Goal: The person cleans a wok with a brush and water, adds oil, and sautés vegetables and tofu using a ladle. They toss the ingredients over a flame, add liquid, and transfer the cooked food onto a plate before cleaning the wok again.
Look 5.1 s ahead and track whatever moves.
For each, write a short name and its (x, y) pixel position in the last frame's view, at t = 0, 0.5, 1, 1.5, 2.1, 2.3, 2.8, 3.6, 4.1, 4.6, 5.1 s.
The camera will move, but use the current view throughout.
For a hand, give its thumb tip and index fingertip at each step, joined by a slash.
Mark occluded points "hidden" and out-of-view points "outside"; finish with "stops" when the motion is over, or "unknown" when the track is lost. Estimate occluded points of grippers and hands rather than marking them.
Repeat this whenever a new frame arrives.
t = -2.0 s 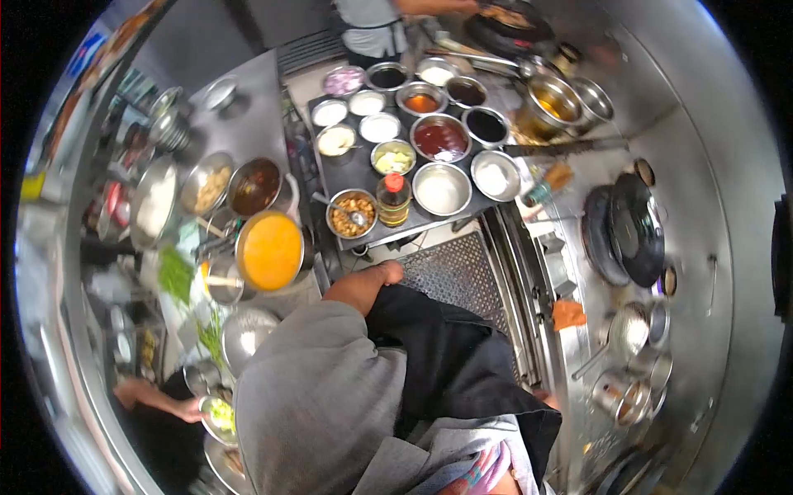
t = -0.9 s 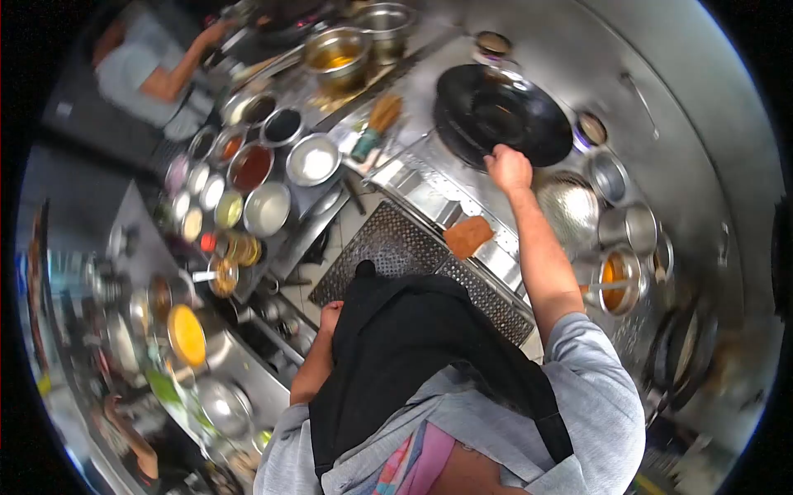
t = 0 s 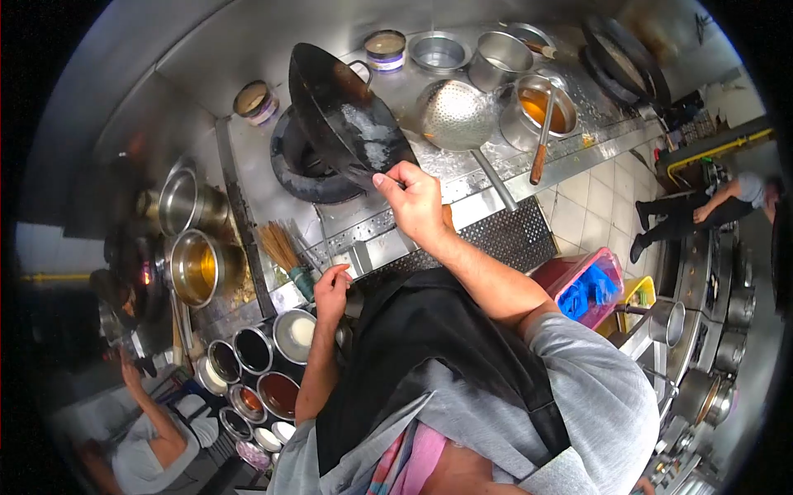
black wok: (349, 118) (333, 140) (325, 129) stops
bamboo wok brush: (286, 256) (286, 256) (286, 256) (286, 256) (286, 256) (286, 256) (286, 256) (196, 160) (358, 137) (334, 107) (260, 88)
left hand: (342, 273)/(348, 267) (338, 261)/(343, 255) (333, 280)/(338, 278) (351, 295)/(352, 293) (354, 301)/(354, 299) (354, 304)/(354, 302) (313, 296)/(309, 289) (233, 179)/(203, 179) (337, 164)/(333, 144) (335, 131)/(323, 118) (269, 114)/(256, 104)
right hand: (376, 179)/(386, 186) (349, 204)/(359, 200) (412, 263)/(414, 263) (440, 222)/(433, 221) (454, 220)/(446, 217) (458, 226)/(450, 224) (450, 222)/(442, 223) (381, 189)/(376, 173) (345, 198)/(347, 194) stops

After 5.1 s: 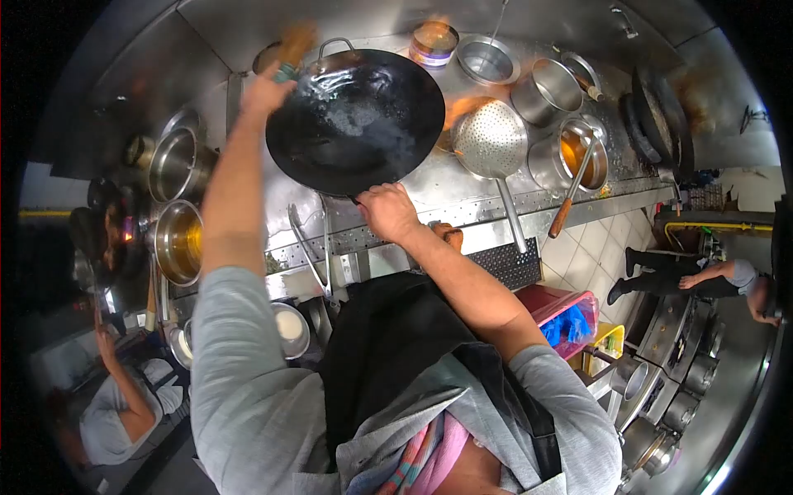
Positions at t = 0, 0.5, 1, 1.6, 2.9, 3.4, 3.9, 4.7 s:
bamboo wok brush: (291, 56) (270, 77) (275, 229) hidden (278, 230) stops
long steel ladle with wooden handle: (577, 179) (577, 179) (577, 179) (577, 179) (511, 206) (295, 221) (312, 198) (389, 159)
small steel bowl: hidden hidden hidden (487, 484) (570, 327) (404, 111) (382, 86) (531, 397)
left hand: (296, 91)/(282, 74) (267, 120)/(255, 97) (291, 261)/(275, 244) (499, 321)/(487, 316) (456, 286)/(458, 272) (311, 328)/(307, 315) (312, 298)/(309, 286) (388, 228)/(387, 213)
right hand: (364, 209)/(364, 204) (367, 210)/(366, 203) (470, 314)/(467, 305) (501, 433)/(498, 429) (573, 344)/(571, 344) (434, 129)/(444, 128) (409, 116)/(406, 111) (517, 410)/(516, 410)

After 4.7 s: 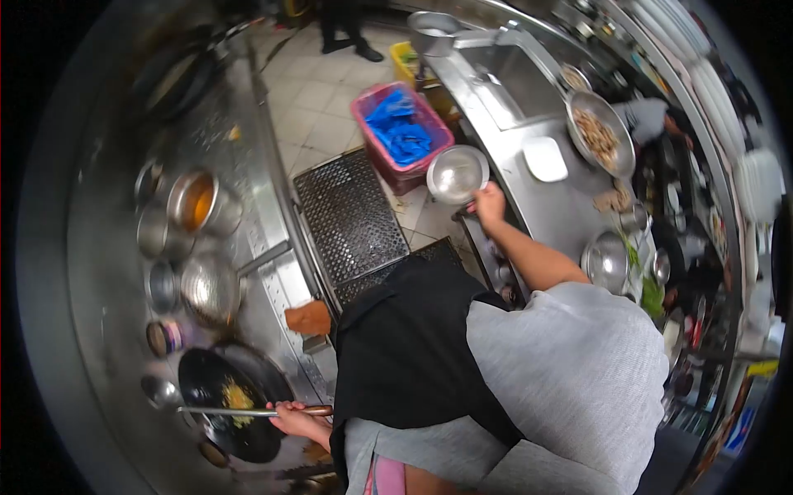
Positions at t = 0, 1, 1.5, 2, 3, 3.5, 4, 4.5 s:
black wok: (229, 405) (229, 405) (229, 405) (229, 405) (231, 406) (251, 404) stops
long steel ladle with wooden handle: (229, 411) (264, 411) (264, 451) (273, 434) (296, 405) stops
small steel bowl: (457, 174) (592, 198) stops
perforated steel tofu bowl: hidden hidden hidden hidden (637, 376) (637, 376) (638, 376) (651, 394)
left hand: (277, 402)/(268, 403) (295, 421)/(298, 423) (300, 445)/(298, 445) (327, 450)/(310, 452) (465, 384)/(463, 389) (639, 361)/(635, 360) (643, 365)/(639, 365) (657, 368)/(657, 366)
right hand: (474, 193)/(474, 194) (434, 187)/(431, 184) (392, 230)/(394, 232) (314, 284)/(311, 282) (273, 406)/(263, 396) (314, 394)/(302, 385) (317, 402)/(305, 389) (309, 391)/(297, 380)

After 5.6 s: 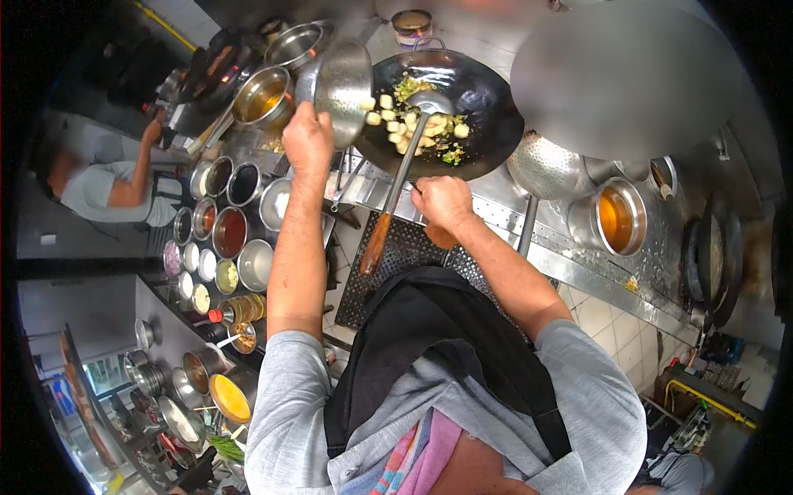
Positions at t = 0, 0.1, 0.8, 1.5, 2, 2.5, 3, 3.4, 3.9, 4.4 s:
black wok: (440, 115) (429, 115) (411, 98) (430, 86) (431, 84) (436, 77) (425, 82) (421, 92) stops
long steel ladle with wooden handle: (401, 177) (401, 177) (401, 177) (401, 177) (383, 113) (388, 86) (347, 109) (363, 107) (378, 109) (369, 116)
perforated steel tofu bowl: (337, 93) (303, 91) (165, 384) (184, 390) (184, 390) hidden hidden hidden hidden hidden
left hand: (318, 114)/(311, 117) (275, 122)/(274, 122) (178, 401)/(179, 402) (168, 379)/(165, 382) (358, 157)/(353, 137) (375, 128)/(370, 110) (261, 160)/(280, 135) (312, 158)/(323, 132) (321, 161)/(335, 136) (309, 170)/(322, 143)
right hand: (417, 195)/(428, 197) (410, 192)/(422, 194) (394, 147)/(410, 145) (416, 122)/(425, 117) (412, 135)/(413, 133) (421, 139)/(423, 139) (407, 136)/(414, 140) (390, 174)/(395, 175) (399, 177)/(403, 179) (399, 173)/(404, 175)

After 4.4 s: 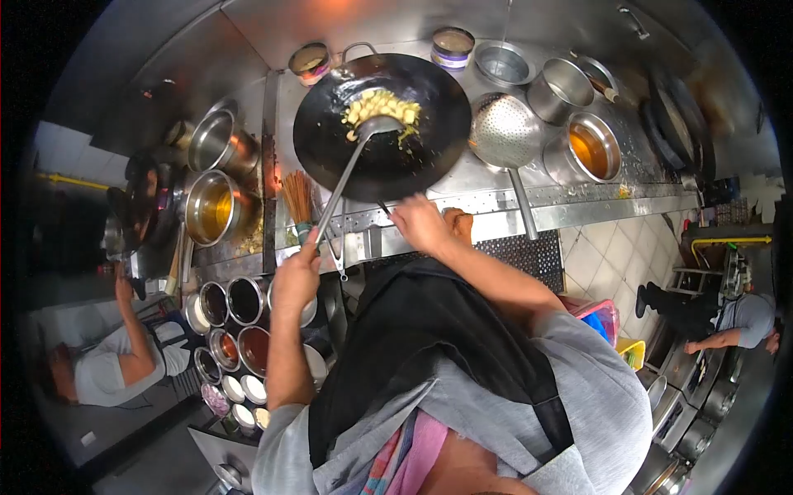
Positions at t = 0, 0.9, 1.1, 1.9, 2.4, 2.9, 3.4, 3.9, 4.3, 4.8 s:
black wok: (382, 127) (373, 107) (373, 107) (369, 108) (375, 120) (382, 114) (377, 111) (370, 111) (376, 128) (382, 116)
long steel ladle with wooden handle: (343, 183) (351, 135) (332, 149) (318, 163) (331, 187) (335, 176) (338, 177) (339, 186) (337, 195) (336, 172)
orange cloth: (460, 225) (453, 233) (454, 231) (418, 174) (405, 181) (411, 175) (431, 185) (395, 175) (403, 195) (409, 175)
left hand: (316, 266)/(313, 234) (335, 182)/(333, 158) (294, 207)/(299, 179) (313, 246)/(299, 220) (297, 257)/(296, 225) (308, 255)/(302, 225) (339, 233)/(325, 213) (320, 272)/(313, 241) (315, 261)/(315, 227) (305, 250)/(299, 220)
right hand: (397, 220)/(402, 220) (458, 220)/(473, 208) (460, 239)/(474, 229) (415, 152)/(402, 165) (402, 170)/(392, 175) (410, 157)/(400, 165) (441, 165)/(416, 170) (391, 163)/(387, 169) (400, 185)/(392, 188) (408, 157)/(400, 164)

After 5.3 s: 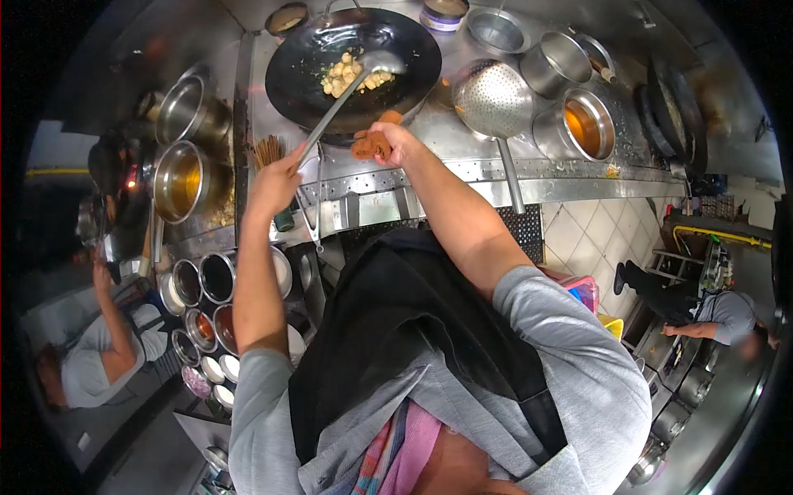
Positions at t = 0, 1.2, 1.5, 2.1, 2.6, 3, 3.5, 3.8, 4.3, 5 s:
black wok: (353, 73) (367, 109) (376, 93) (381, 101) (393, 104) (409, 135) (439, 366) (481, 418) (523, 404) (532, 399)
long steel ladle with wooden handle: (332, 114) (319, 158) (290, 158) (378, 176) (381, 176) (435, 238) (505, 424) (555, 448) (567, 429) (574, 436)
orange cloth: (374, 141) (403, 208) (406, 174) (416, 185) (433, 197) (493, 185) (511, 290) (523, 338) (564, 338) (566, 335)
left hand: (298, 174)/(300, 143) (299, 247)/(292, 211) (266, 268)/(256, 231) (354, 227)/(359, 215) (359, 248)/(362, 249) (472, 302)/(467, 290) (555, 410)/(525, 411) (589, 423)/(567, 432) (590, 402)/(576, 413) (603, 395)/(593, 414)
right hand: (370, 127)/(364, 133) (393, 188)/(382, 183) (403, 155)/(392, 159) (411, 175)/(405, 173) (428, 181)/(413, 189) (482, 179)/(470, 186) (504, 297)/(493, 299) (520, 348)/(509, 347) (558, 350)/(550, 346) (563, 347)/(554, 343)

